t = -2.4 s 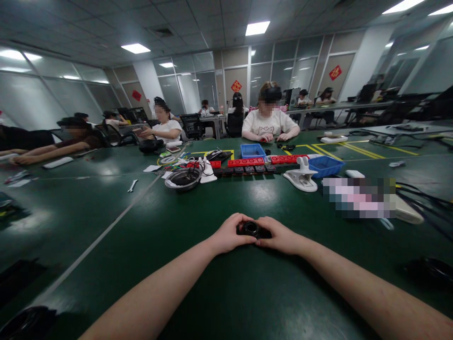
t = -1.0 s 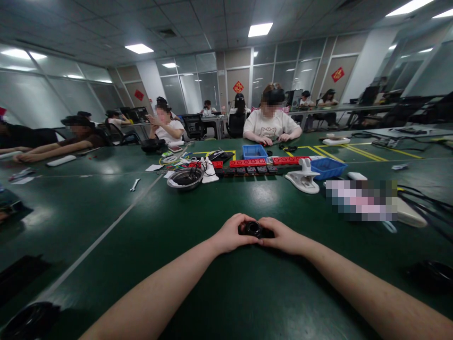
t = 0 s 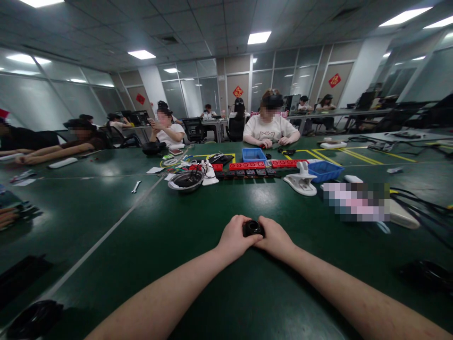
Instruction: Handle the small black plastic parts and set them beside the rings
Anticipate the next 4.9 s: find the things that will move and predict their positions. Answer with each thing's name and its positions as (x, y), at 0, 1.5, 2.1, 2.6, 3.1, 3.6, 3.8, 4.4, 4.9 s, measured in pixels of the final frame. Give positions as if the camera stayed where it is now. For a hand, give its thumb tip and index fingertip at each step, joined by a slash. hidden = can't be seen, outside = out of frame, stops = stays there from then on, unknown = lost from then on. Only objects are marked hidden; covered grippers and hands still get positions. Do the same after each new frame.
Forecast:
right hand: (254, 239)/(259, 232) (252, 243)/(253, 229) (257, 244)/(252, 234) (256, 244)/(259, 236) (251, 239)/(257, 232) (258, 245)/(252, 232) (257, 243)/(253, 233) (256, 242)/(256, 232) (252, 242)/(252, 226)

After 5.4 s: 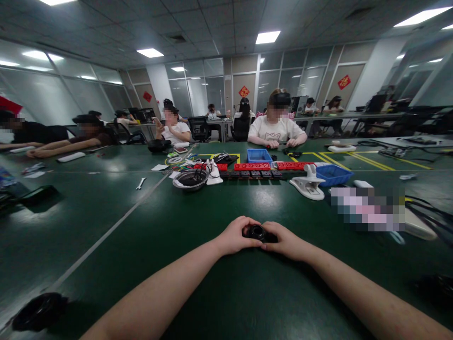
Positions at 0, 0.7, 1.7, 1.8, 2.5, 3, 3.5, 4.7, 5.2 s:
right hand: (261, 248)/(257, 237) (260, 245)/(263, 237) (261, 248)/(256, 236) (262, 248)/(256, 236) (262, 247)/(257, 237) (257, 240)/(264, 234) (261, 247)/(257, 234) (259, 243)/(265, 235) (258, 249)/(256, 233)

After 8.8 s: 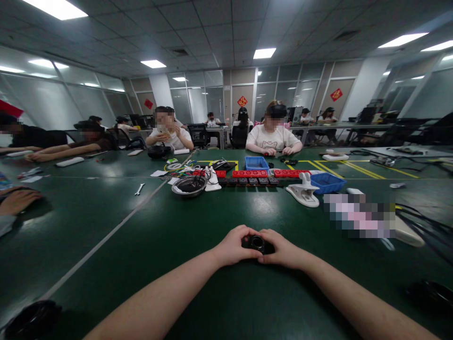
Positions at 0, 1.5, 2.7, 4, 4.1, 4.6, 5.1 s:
black plastic threaded connector body: (253, 242) (251, 235) (251, 237) (251, 239) (251, 241) (250, 244) (244, 232)
black plastic ring nut: (263, 245) (256, 237) (259, 240) (258, 239) (259, 239) (262, 232) (267, 233)
left hand: (261, 258)/(261, 238) (261, 247)/(251, 231) (259, 251)/(257, 233) (261, 253)/(258, 233) (263, 261)/(259, 230) (262, 260)/(254, 241) (253, 242)/(246, 226)
right hand: (260, 261)/(254, 243) (252, 247)/(258, 240) (257, 254)/(254, 243) (257, 248)/(253, 229) (257, 246)/(255, 225) (260, 240)/(261, 225) (267, 239)/(265, 224)

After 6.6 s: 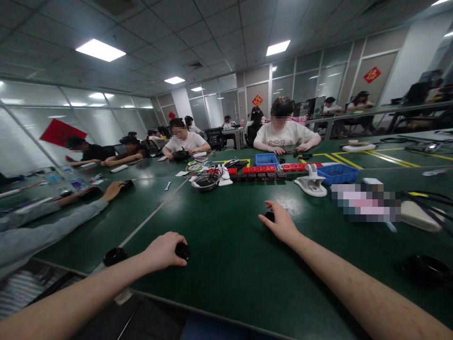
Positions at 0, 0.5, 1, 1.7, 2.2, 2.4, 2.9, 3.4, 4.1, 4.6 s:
black plastic threaded connector body: (182, 251) (152, 260) (144, 260) (136, 264) stops
black plastic ring nut: (270, 217) (270, 217) (270, 217) (270, 217) (266, 221) (264, 221) (249, 220) (194, 238) (153, 233) (115, 269)
left hand: (184, 263)/(187, 246) (150, 272)/(158, 255) (139, 275)/(150, 256) (176, 281)/(187, 256) (259, 216)/(251, 201) (264, 226)/(259, 207) (253, 229)/(252, 217) (194, 249)/(194, 234) (155, 245)/(158, 227) (124, 271)/(123, 258)
right hand: (262, 215)/(265, 203) (261, 217)/(264, 206) (260, 217)/(263, 206) (262, 219)/(264, 208) (260, 223)/(260, 203) (274, 206)/(271, 196) (271, 203)/(271, 199) (266, 208)/(267, 203) (264, 213)/(265, 206) (264, 212)/(265, 206)

